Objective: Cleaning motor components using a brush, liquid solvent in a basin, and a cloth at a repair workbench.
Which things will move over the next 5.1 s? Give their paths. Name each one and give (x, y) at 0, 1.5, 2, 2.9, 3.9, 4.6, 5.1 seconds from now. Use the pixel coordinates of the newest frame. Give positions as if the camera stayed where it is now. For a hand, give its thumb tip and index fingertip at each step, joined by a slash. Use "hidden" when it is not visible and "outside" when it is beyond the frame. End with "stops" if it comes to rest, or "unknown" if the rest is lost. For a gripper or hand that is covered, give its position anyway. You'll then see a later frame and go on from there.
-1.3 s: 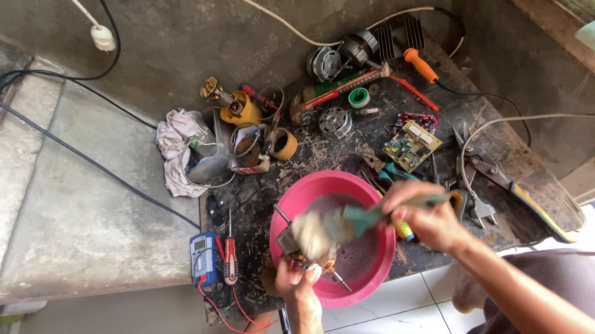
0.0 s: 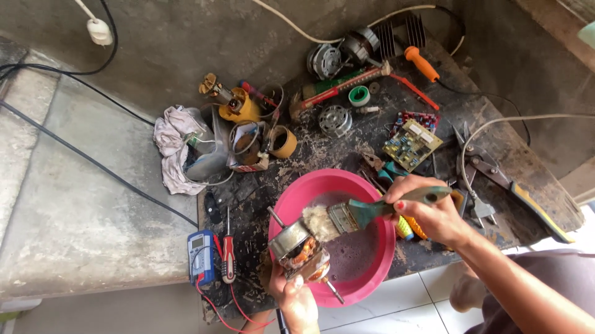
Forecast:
green-handled paintbrush: (363, 213) (367, 216) (347, 234) (365, 210) (359, 210) (373, 208) (359, 215)
electric motor with copper windings and shaft: (301, 252) (314, 256) (326, 261) (305, 264) (336, 261) (318, 277) (317, 273)
left hand: (300, 280)/(287, 252) (308, 277)/(302, 254) (329, 281)/(313, 259) (289, 289)/(295, 260) (351, 284)/(310, 254) (286, 315)/(286, 263) (298, 302)/(298, 257)
right hand: (398, 205)/(388, 202) (403, 202)/(392, 200) (379, 233)/(372, 230) (395, 199)/(387, 199) (388, 206)/(379, 204) (409, 194)/(400, 191) (395, 204)/(385, 202)

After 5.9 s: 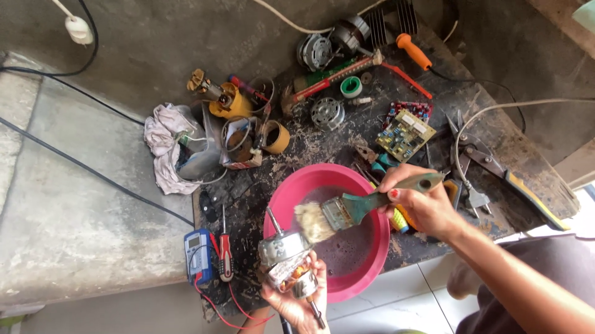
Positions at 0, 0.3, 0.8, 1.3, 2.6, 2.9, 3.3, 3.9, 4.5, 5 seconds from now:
green-handled paintbrush: (357, 206) (359, 207) (363, 210) (348, 219) (359, 215) (361, 211) (373, 179) (400, 129) (368, 153) (367, 164)
electric motor with copper windings and shaft: (290, 263) (296, 262) (289, 261) (295, 262) (291, 251) (292, 249) (289, 250) (281, 253) (284, 228) (319, 238)
left hand: (266, 283)/(279, 251) (272, 277)/(279, 253) (267, 281)/(291, 252) (272, 275)/(288, 252) (278, 272)/(293, 265) (280, 271)/(286, 262) (279, 278)/(281, 267) (268, 282)/(273, 256) (269, 246)/(279, 222) (304, 264)/(310, 227)
right hand: (392, 193)/(383, 191) (394, 194)/(385, 191) (387, 198)/(378, 201) (389, 211)/(378, 207) (394, 204)/(385, 204) (392, 205)/(385, 202) (406, 172)/(401, 166) (440, 136)/(428, 127) (381, 164)/(379, 154) (328, 197)/(327, 195)

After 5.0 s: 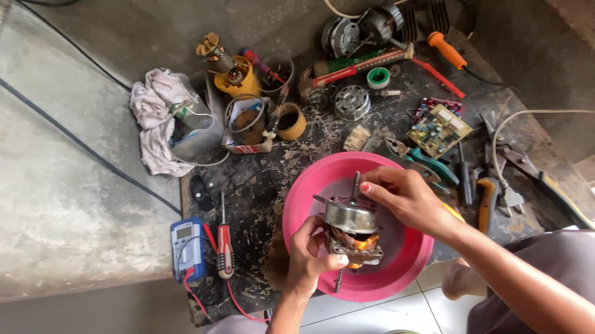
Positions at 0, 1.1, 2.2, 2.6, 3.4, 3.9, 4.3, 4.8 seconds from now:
electric motor with copper windings and shaft: (351, 232) (352, 220) (309, 234) (312, 227) (310, 221) (318, 218) (326, 210) (314, 219)
left hand: (342, 259)/(338, 220) (360, 250)/(326, 198) (320, 252)/(285, 212) (325, 243)/(289, 204) (318, 225)/(287, 215) (326, 240)/(298, 197) (329, 237)/(279, 188) (324, 214)/(278, 194)
right hand: (363, 187)/(357, 187) (352, 213)/(357, 211) (338, 261)/(321, 209) (340, 258)/(326, 204) (335, 253)/(328, 198) (338, 252)/(332, 196) (342, 244)/(339, 190) (339, 256)/(331, 200)

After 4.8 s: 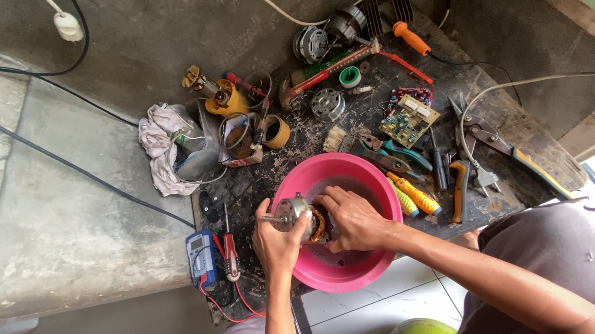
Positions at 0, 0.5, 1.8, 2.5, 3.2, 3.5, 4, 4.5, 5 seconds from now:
electric motor with copper windings and shaft: (301, 219) (308, 214) (322, 214) (320, 222) (320, 208) (326, 212) (328, 208) (317, 215) (312, 215)
left hand: (305, 214)/(267, 200) (322, 226)/(286, 196) (321, 239)/(306, 187) (313, 205)/(305, 201) (306, 223)/(311, 213) (316, 232)/(314, 211) (322, 230)/(307, 200) (338, 239)/(308, 200) (333, 231)/(312, 206)
right hand: (330, 250)/(317, 199) (335, 244)/(323, 194) (340, 241)/(330, 194) (337, 247)/(324, 200) (343, 237)/(328, 193) (351, 234)/(327, 192) (347, 236)/(320, 183) (320, 249)/(312, 194) (313, 252)/(308, 199)

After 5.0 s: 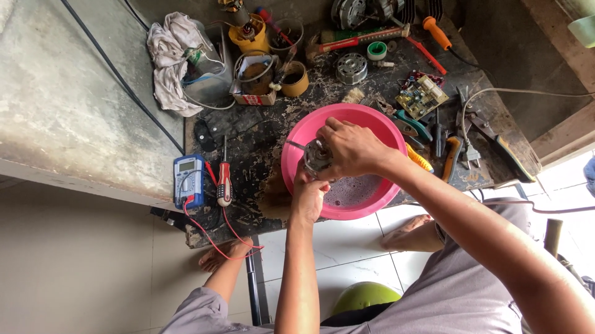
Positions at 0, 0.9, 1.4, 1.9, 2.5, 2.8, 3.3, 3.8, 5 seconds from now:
electric motor with copper windings and shaft: (320, 159) (333, 153) (327, 149) (319, 152) (319, 153) (318, 153) (322, 154) (327, 144) (340, 143)
left hand: (330, 181)/(315, 155) (328, 173)/(314, 148) (313, 159)/(307, 144) (321, 168)/(307, 152) (315, 175)/(312, 159) (314, 175)/(314, 164) (311, 169)/(311, 162) (331, 169)/(324, 157) (326, 161)/(328, 149)
right hand: (322, 183)/(325, 139) (276, 156)/(280, 153) (283, 164)/(285, 168) (354, 161)/(357, 166) (363, 135)/(360, 132) (347, 140)/(336, 130) (351, 152)/(349, 150) (350, 160)/(353, 162) (366, 159)/(366, 165)

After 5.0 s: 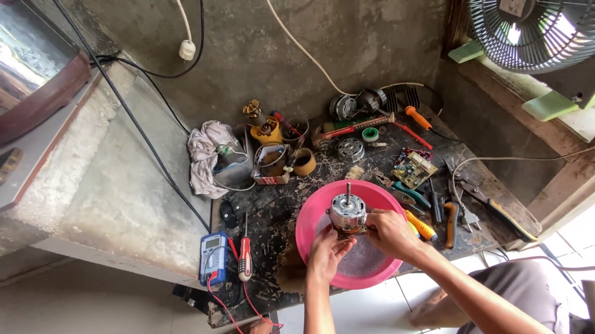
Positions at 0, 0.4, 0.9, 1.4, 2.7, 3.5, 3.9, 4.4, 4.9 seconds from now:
electric motor with copper windings and shaft: (349, 215) (341, 219) (342, 219) (338, 215) (335, 226) (334, 227) (337, 228) (338, 228) (344, 230)
left hand: (337, 233)/(338, 221) (334, 234)/(337, 222) (332, 240)/(330, 222) (333, 235)/(326, 219) (324, 225)/(340, 226) (322, 230)/(335, 226) (322, 231)/(335, 226) (323, 234)/(335, 227) (327, 237)/(340, 230)
right hand: (374, 229)/(374, 235) (365, 228)/(368, 235) (371, 204)/(371, 209) (359, 228)/(357, 229) (364, 230)/(363, 228) (352, 221)/(333, 197) (362, 220)/(341, 199) (367, 222)/(343, 200) (366, 236)/(345, 204)

